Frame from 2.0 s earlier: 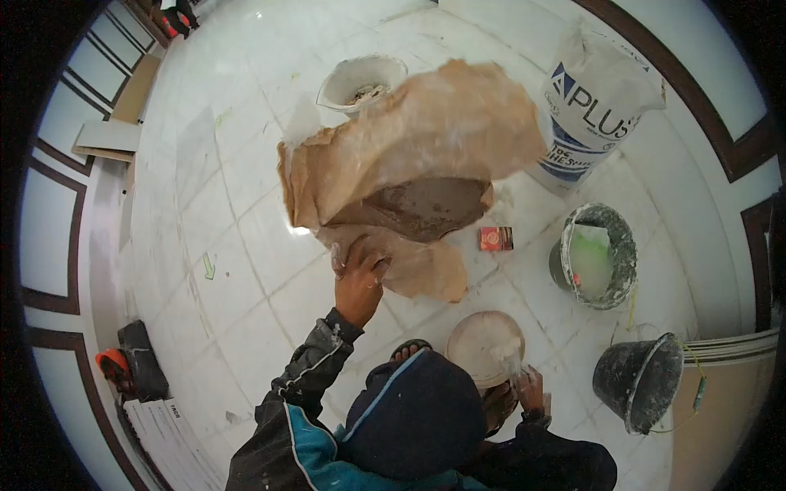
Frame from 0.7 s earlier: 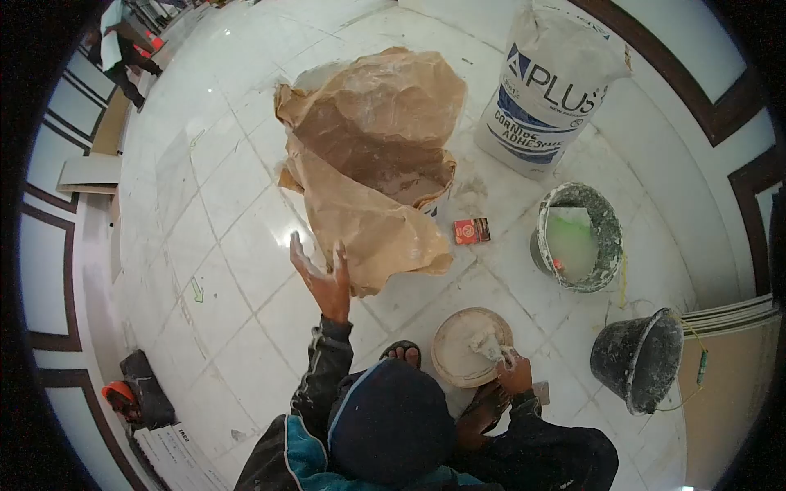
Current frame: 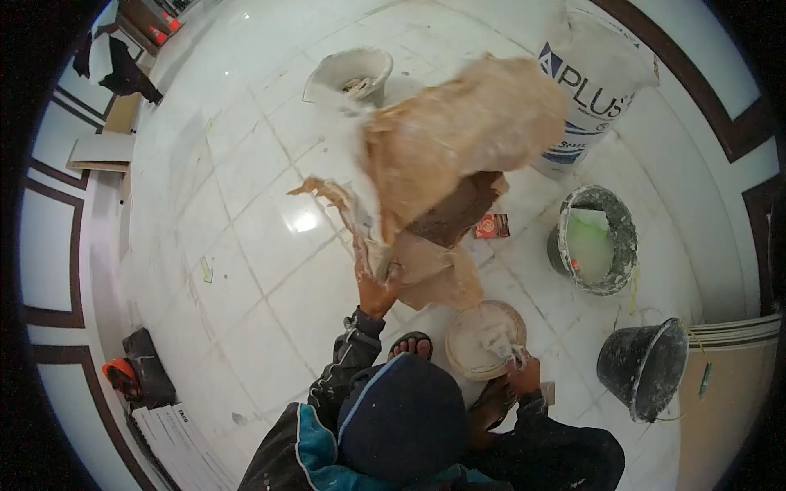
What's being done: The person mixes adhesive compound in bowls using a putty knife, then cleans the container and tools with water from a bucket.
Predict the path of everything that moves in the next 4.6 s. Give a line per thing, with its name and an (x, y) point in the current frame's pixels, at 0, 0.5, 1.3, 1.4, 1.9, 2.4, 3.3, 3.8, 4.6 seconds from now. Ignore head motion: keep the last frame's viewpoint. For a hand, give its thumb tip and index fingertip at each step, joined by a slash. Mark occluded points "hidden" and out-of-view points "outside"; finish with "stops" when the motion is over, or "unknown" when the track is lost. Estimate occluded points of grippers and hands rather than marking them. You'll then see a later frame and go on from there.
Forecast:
torn brown paper sack: (430, 184) (426, 161) (445, 164) (440, 158) (441, 147) stops
white bucket with plaster scraps: (351, 81) (351, 81) (351, 81) (351, 81) (342, 76) (325, 118) (286, 263) (432, 327) (505, 305)
plaster-coated putty knife: (505, 347) (508, 348) (524, 341) (522, 339) (523, 347) (525, 341) (555, 316) (575, 341) (551, 341)
left hand: (392, 264)/(370, 236) (376, 223)/(367, 206) (438, 205)/(430, 197) (431, 199)/(417, 186) (336, 123)/(336, 113) (326, 128)/(325, 121) (236, 310)/(247, 304) (360, 344)/(361, 338) (449, 309)/(452, 302)
right hand: (510, 361)/(514, 351) (508, 361)/(515, 350) (527, 354)/(536, 342) (528, 352)/(538, 340) (521, 366)/(535, 350) (526, 358)/(535, 347) (555, 330)/(565, 322) (571, 354)/(578, 347) (553, 369)/(556, 353)

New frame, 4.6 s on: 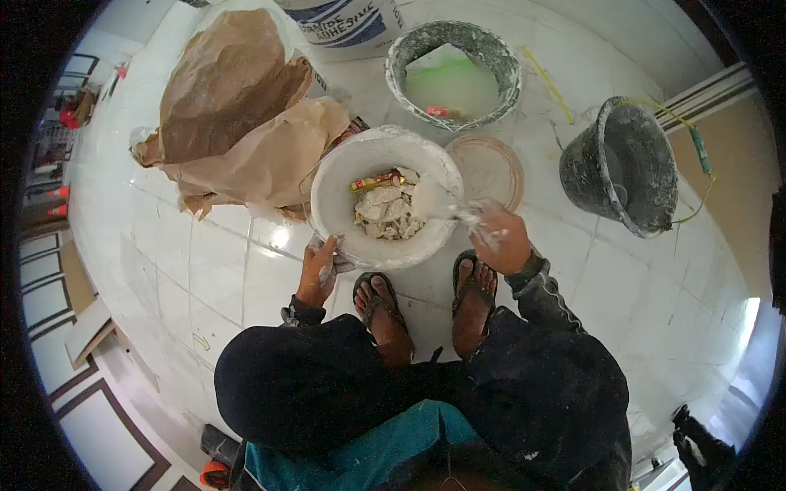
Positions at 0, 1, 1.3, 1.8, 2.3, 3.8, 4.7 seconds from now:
plaster-coated putty knife: (445, 205) (497, 208) (450, 224) (408, 201) (374, 203) stops
flat square scraper: (522, 259) (522, 259) (522, 259) (522, 259) (524, 257) (429, 196) (431, 199)
left hand: (332, 239)/(338, 230) (330, 242)/(337, 233) (331, 246)/(326, 269) (400, 236)/(410, 226) (364, 222)/(376, 226) (349, 226)/(363, 239) (355, 221)/(373, 224)
right hand: (472, 232)/(460, 213) (528, 240)/(514, 215) (465, 256)/(469, 227) (435, 235)/(433, 203) (523, 268)/(545, 247) (424, 199)/(421, 191) (433, 209)/(428, 181)

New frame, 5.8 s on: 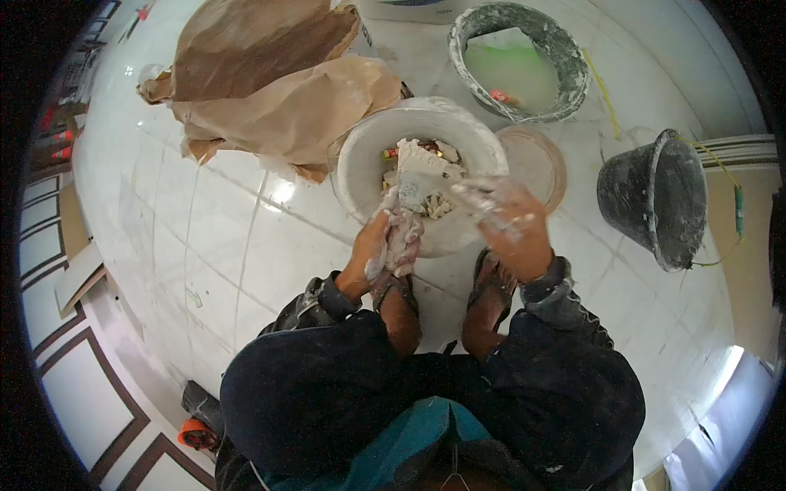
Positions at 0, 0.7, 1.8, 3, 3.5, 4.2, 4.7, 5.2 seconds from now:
flat square scraper: (473, 199) (434, 212) (418, 210) (439, 180) (436, 189) (439, 182) stops
left hand: (398, 204)/(420, 201) (400, 208)/(410, 199) (385, 205)/(398, 207) (390, 203)/(403, 209) (393, 202)/(405, 205) (393, 201)/(407, 204) (396, 205)/(409, 209) (399, 203)/(411, 201)
right hand: (475, 217)/(462, 189) (439, 218)/(432, 193) (429, 218)/(425, 196) (433, 201)/(434, 191) (431, 205)/(434, 199) (437, 198)/(438, 192) (439, 201)/(436, 183) (432, 202)/(428, 182)

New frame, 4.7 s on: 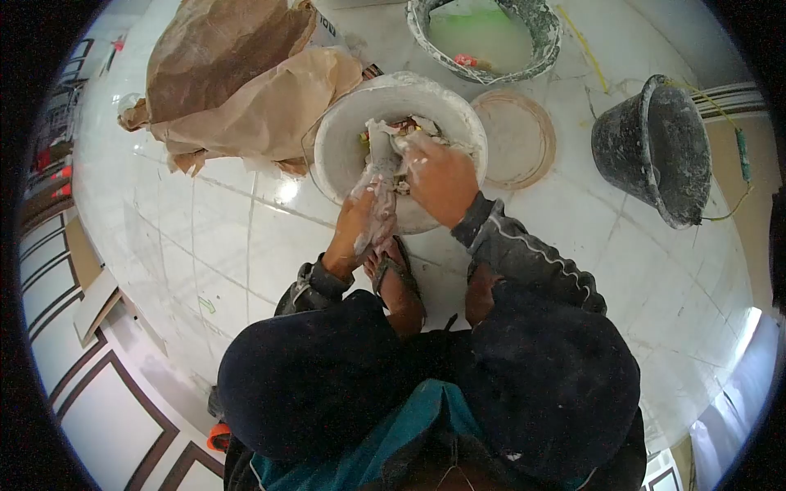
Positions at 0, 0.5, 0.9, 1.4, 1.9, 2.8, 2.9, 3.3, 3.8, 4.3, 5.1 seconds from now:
flat square scraper: (399, 149) (395, 150) hidden hidden hidden hidden hidden hidden (387, 171) hidden hidden
right hand: (411, 175)/(406, 157) (404, 177)/(397, 157) (402, 178)/(397, 160) (396, 176)/(390, 157) (403, 172)/(400, 158) (418, 176)/(415, 161) (409, 183)/(406, 164) (409, 172)/(406, 149) (402, 174)/(406, 166) (392, 188)/(385, 164) (405, 152)/(399, 133)

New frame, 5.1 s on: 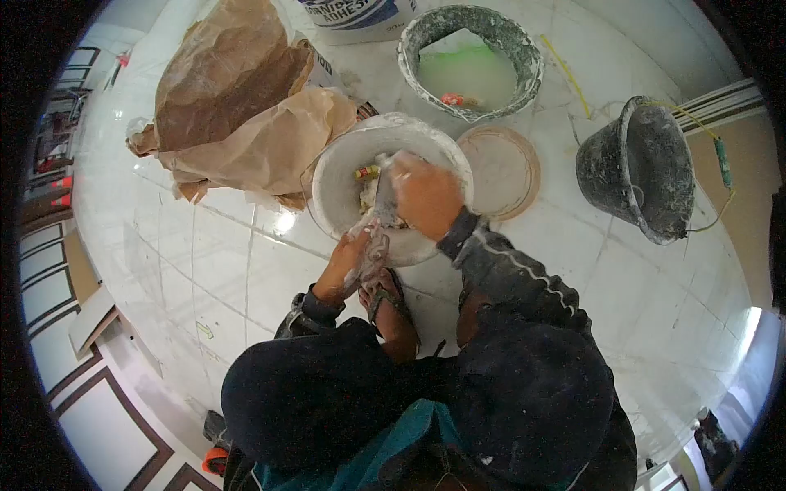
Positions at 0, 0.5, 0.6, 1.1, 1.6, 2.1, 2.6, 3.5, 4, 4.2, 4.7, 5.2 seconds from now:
plaster-coated putty knife: (384, 200) (364, 190) (373, 193) (366, 191) (359, 187) (360, 188) (365, 194) (360, 192) (361, 186) (365, 192) stops
flat square scraper: hidden (389, 198) (404, 179) (389, 199) (382, 199) (375, 198) hidden hidden hidden hidden hidden (407, 163)
left hand: (366, 231)/(373, 222) (355, 216)/(369, 216) (361, 217)/(371, 220) (359, 220)/(364, 213) (347, 210)/(359, 207) (347, 205)/(366, 211) (353, 208)/(368, 213) (350, 212)/(368, 220) (352, 214)/(367, 218) (354, 216)/(368, 217) (359, 217)/(372, 221) (350, 215)/(361, 217)
right hand: (396, 190)/(391, 173) (397, 210)/(395, 191) (405, 188)/(400, 167) (397, 210)/(393, 191) (396, 210)/(392, 196) (390, 221)/(385, 198) (393, 215)/(388, 197) (384, 220)/(375, 200) (377, 221)/(371, 205) (381, 216)/(373, 197) (380, 215)/(372, 194) (408, 169)/(406, 151)

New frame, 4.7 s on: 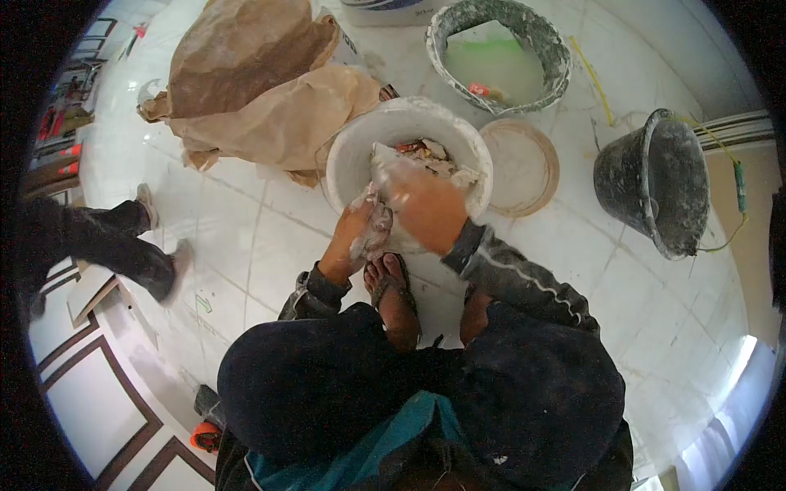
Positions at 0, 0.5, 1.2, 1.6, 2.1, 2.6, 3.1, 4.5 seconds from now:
flat square scraper: hidden (429, 148) (378, 182) (413, 153) (457, 167) (398, 195) (382, 194) (396, 178)
left hand: (373, 199)/(387, 204) (365, 196)/(376, 199) (360, 192)/(374, 195) (363, 188)/(378, 196) (354, 188)/(370, 187) (367, 195)/(379, 195) (362, 188)/(375, 193) (369, 194)/(379, 185)
right hand: (396, 199)/(390, 177) (430, 154)/(429, 135) (397, 194)/(387, 175) (417, 177)/(413, 157) (468, 187)/(458, 155) (412, 215)/(404, 190) (400, 215)/(392, 190) (409, 203)/(403, 183)

